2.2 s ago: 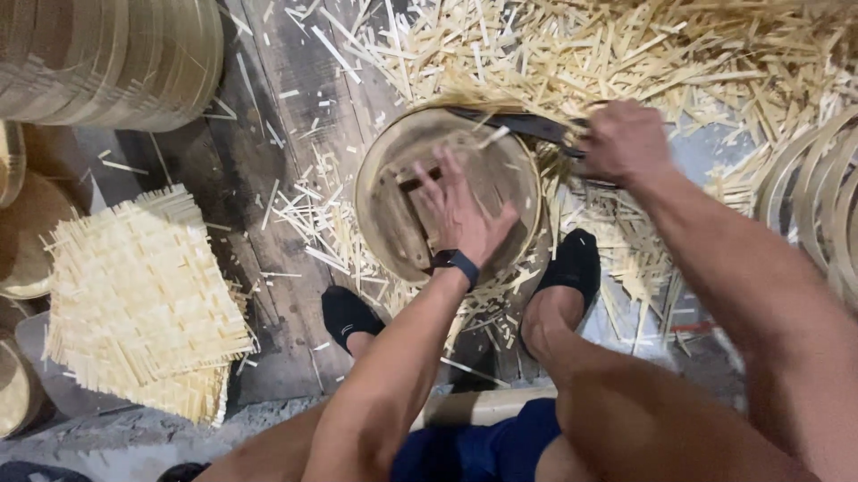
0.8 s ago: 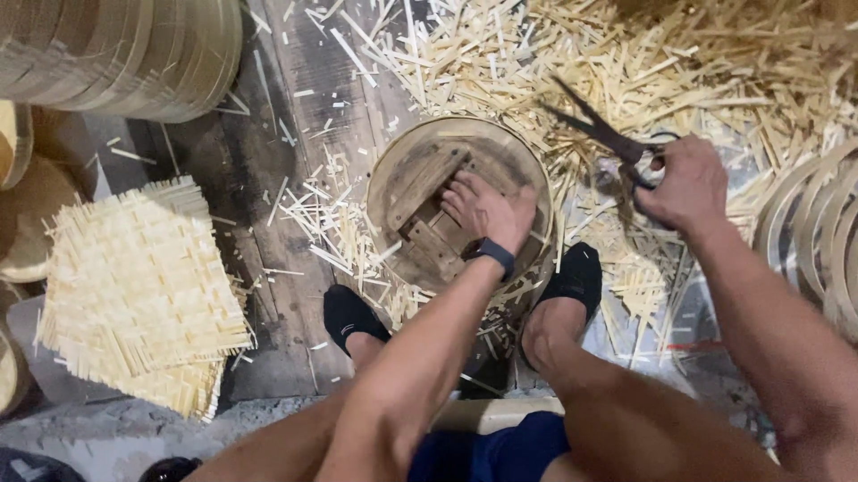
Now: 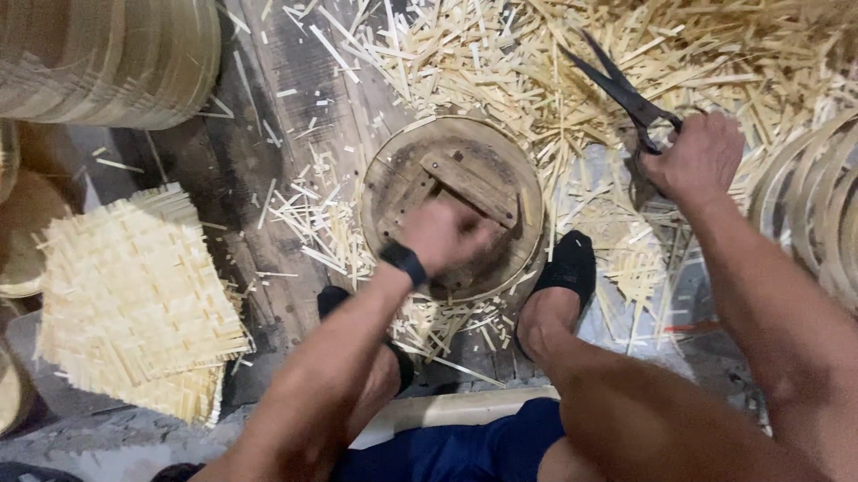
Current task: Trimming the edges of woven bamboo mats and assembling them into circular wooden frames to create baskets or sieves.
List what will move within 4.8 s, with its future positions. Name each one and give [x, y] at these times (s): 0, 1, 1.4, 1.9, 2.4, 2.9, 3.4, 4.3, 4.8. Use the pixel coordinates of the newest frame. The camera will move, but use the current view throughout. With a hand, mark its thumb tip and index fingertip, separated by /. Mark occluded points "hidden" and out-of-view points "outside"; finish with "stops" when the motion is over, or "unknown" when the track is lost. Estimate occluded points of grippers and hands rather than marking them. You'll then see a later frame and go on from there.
round wooden mold: [452, 208] [466, 216] [458, 219] [453, 220] [454, 171] [454, 188] [518, 174] [432, 199] [432, 199]
round woven bamboo tray: [452, 208] [466, 216] [457, 219] [454, 219] [454, 170] [455, 187] [484, 144] [450, 174] [463, 114]
left hand: [486, 224]/[479, 203] [499, 124]/[479, 123] [390, 163]/[385, 161] [370, 247]/[372, 244] [429, 255]/[419, 260] [430, 253]/[419, 254] [438, 233]/[401, 179] [346, 129]/[345, 131] [459, 247]/[473, 216]
right hand: [635, 161]/[676, 154] [538, 201]/[553, 199] [537, 215]/[549, 217] [532, 244]/[543, 237] [530, 223]/[539, 220] [530, 210]/[555, 181] [587, 140]/[530, 137] [572, 236]/[558, 251] [573, 235]/[575, 244]

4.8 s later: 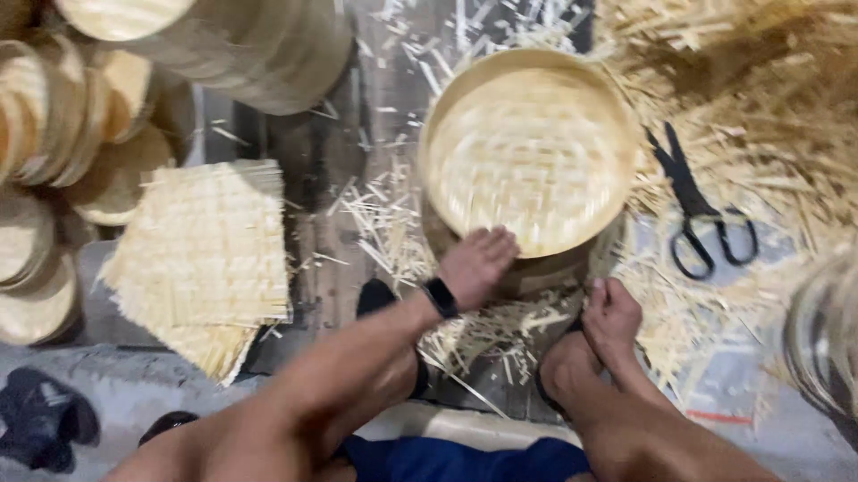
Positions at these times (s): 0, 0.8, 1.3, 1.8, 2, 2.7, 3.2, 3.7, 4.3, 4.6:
round woven bamboo tray: [530, 153] outside [143, 5] hidden hidden hidden hidden hidden hidden hidden
woven bamboo mat: [208, 244] [208, 244] [208, 244] [165, 226] [310, 163] [518, 220] [508, 197] [501, 196] [504, 202] [514, 222]
left hand: [495, 264]/[515, 240] [167, 22]/outside [303, 177]/[263, 136] [225, 227]/[223, 236] [331, 220]/[326, 219] [428, 215]/[411, 209] [441, 229]/[436, 227] [427, 213]/[410, 209] [432, 205]/[408, 186] [438, 200]/[393, 169]
right hand: [596, 282]/[595, 291] [591, 287]/[588, 291] [593, 283]/[588, 288] [589, 274]/[588, 278] [596, 270]/[590, 274] [592, 246]/[610, 240] [494, 258]/[499, 217] [499, 256]/[504, 215] outside outside

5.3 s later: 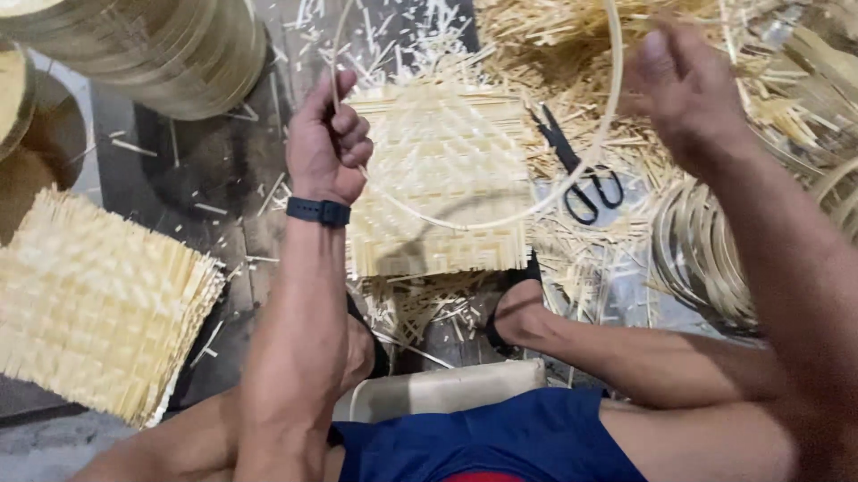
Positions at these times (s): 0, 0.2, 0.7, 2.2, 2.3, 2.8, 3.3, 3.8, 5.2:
bamboo hoop: [476, 87] [461, 108] [426, 178] [422, 186] [422, 189] [422, 171] [418, 178] [415, 192] [419, 175]
left hand: [323, 75]/[348, 82] [315, 108]/[336, 120] [337, 181]/[330, 171] [345, 211]/[338, 202] [345, 212]/[338, 205] [403, 110]/[396, 94] [404, 97]/[396, 115] [400, 106]/[394, 124] [294, 163]/[304, 186]
right hand: [634, 57]/[635, 26] [591, 89]/[578, 69] [507, 158]/[509, 138] [497, 165]/[502, 169] [496, 165]/[502, 168] [389, 267]/[386, 215] [413, 91]/[416, 80] [458, 104]/[462, 124] [651, 82]/[666, 105]

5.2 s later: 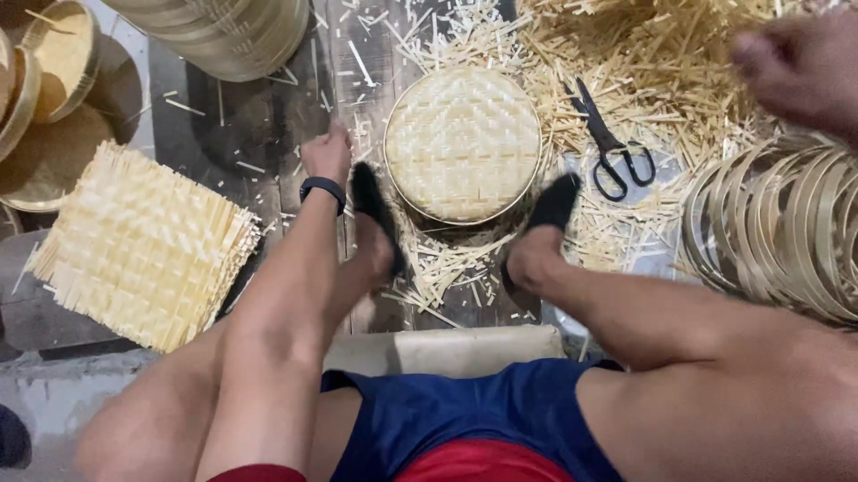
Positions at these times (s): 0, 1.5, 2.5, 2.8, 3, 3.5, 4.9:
large black scissors: [605, 139] [601, 147] [537, 149] [547, 153] [531, 143] [546, 150] [541, 142]
round wooden mold: hidden [473, 173] [456, 168] [457, 166] [455, 169] [454, 170] [452, 178]
woven bamboo mat: [463, 145] [474, 171] [456, 168] [456, 167] [454, 170] [453, 170] [452, 180]
bamboo hoop: [463, 145] [471, 177] [453, 174] [454, 174] [451, 176] [450, 176] [452, 184]
left hand: [342, 125]/[350, 149] [443, 128]/[392, 125] [508, 180]/[465, 125] [506, 189]/[474, 125] [502, 195]/[473, 130] [482, 214]/[488, 146] [495, 224]/[469, 168]
right hand: [729, 47]/[744, 75] [589, 180]/[612, 164] [553, 178]/[580, 164] [560, 166]/[582, 161] [554, 170]/[578, 162] [559, 168]/[578, 162] [550, 160]/[573, 152]

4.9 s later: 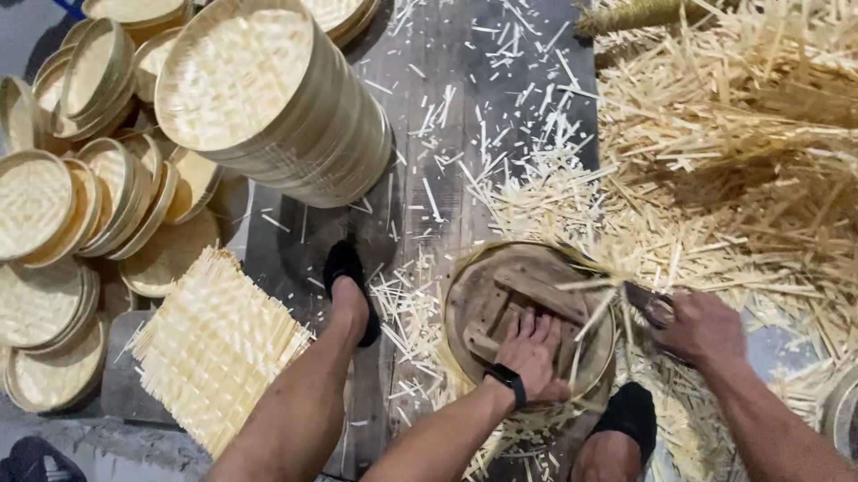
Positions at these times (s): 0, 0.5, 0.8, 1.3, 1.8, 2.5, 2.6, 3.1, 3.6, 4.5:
large black scissors: [638, 296] [656, 297] [613, 274] [609, 284] [630, 289] [638, 293] [634, 286] [641, 302] [616, 289] [604, 293]
left hand: [570, 385]/[548, 313] [543, 397]/[556, 331] [533, 397]/[558, 341] [586, 338]/[538, 280] [578, 358]/[567, 285] [589, 359]/[572, 286] [584, 361]/[566, 286] [555, 379]/[577, 314] [524, 376]/[568, 328] [546, 388]/[547, 328]
right hand: [647, 321]/[678, 315] [676, 331]/[699, 313] [641, 307]/[669, 296] [628, 323]/[671, 317] [650, 331]/[687, 311] [658, 323]/[692, 319] [653, 324]/[686, 315] [655, 333]/[681, 317] [651, 319]/[673, 317] [628, 320]/[664, 324]

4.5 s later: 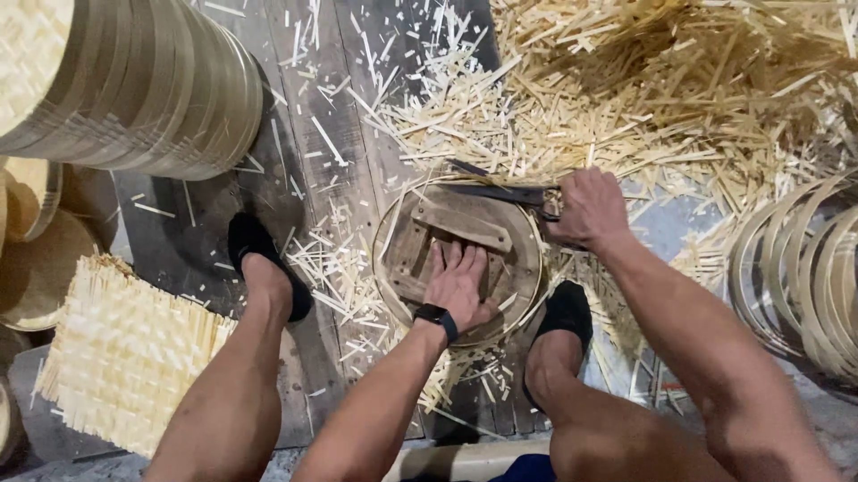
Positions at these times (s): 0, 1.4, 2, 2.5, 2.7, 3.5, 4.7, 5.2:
large black scissors: [526, 195] [549, 199] [578, 182] [563, 167] [629, 151] [637, 162] stops
round wooden mold: [457, 261] [451, 259] [451, 259] [447, 260] [447, 267] [459, 281] [462, 269] [459, 245]
woven bamboo mat: [457, 261] [451, 259] [451, 259] [447, 260] [447, 267] [459, 281] [462, 269] [459, 245]
bamboo hoop: [457, 261] [451, 259] [451, 259] [447, 260] [447, 267] [459, 281] [462, 269] [459, 245]
left hand: [489, 307]/[478, 248] [500, 289]/[476, 219] [482, 310]/[496, 247] [468, 323]/[502, 266] [469, 263]/[480, 244] [481, 190]/[459, 187] [384, 267]/[382, 269] [448, 312]/[441, 314]
right hand: [555, 215]/[588, 209] [582, 215]/[604, 204] [589, 213]/[624, 206] [599, 204]/[615, 195] [641, 201]/[676, 190] [536, 247]/[544, 253] [540, 268]/[541, 264] [542, 246]/[540, 249]

